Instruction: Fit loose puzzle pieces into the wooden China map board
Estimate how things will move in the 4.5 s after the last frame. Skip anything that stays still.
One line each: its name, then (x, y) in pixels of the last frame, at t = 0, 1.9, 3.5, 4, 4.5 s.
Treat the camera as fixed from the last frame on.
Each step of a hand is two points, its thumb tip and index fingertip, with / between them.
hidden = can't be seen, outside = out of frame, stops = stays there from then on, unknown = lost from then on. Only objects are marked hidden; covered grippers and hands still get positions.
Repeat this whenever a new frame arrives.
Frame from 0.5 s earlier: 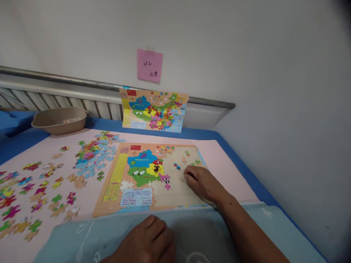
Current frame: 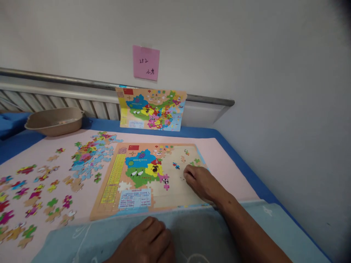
right hand: (187, 174)/(188, 179) (187, 173)/(184, 176) (198, 171)/(193, 171) (191, 178)/(185, 170) (191, 172)/(187, 171)

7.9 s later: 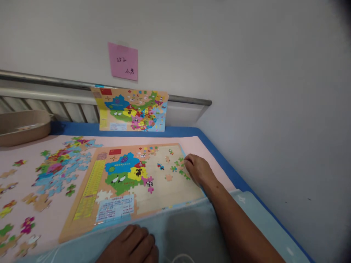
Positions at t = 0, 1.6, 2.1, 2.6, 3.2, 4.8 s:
right hand: (186, 160)/(184, 163) (168, 167)/(167, 172) (168, 167)/(167, 171) (168, 167)/(168, 171) (171, 164)/(170, 168) (164, 168)/(163, 170)

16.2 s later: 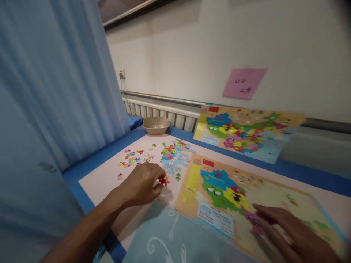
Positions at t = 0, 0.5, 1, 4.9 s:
red puzzle piece: (163, 180) (219, 218) (225, 229) (271, 213)
left hand: (158, 183)/(162, 182) (209, 218)/(217, 217) (212, 227)/(221, 230) unknown
right hand: (254, 223)/(247, 213) (229, 232)/(221, 214) (233, 242)/(231, 232) (281, 221)/(276, 217)

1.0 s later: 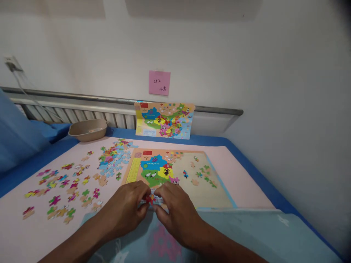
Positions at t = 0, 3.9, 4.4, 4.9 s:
red puzzle piece: (150, 199) (182, 172) (185, 172) (188, 174)
right hand: (156, 205)/(153, 199) (186, 174)/(184, 173) (190, 174)/(188, 173) (191, 177)/(191, 177)

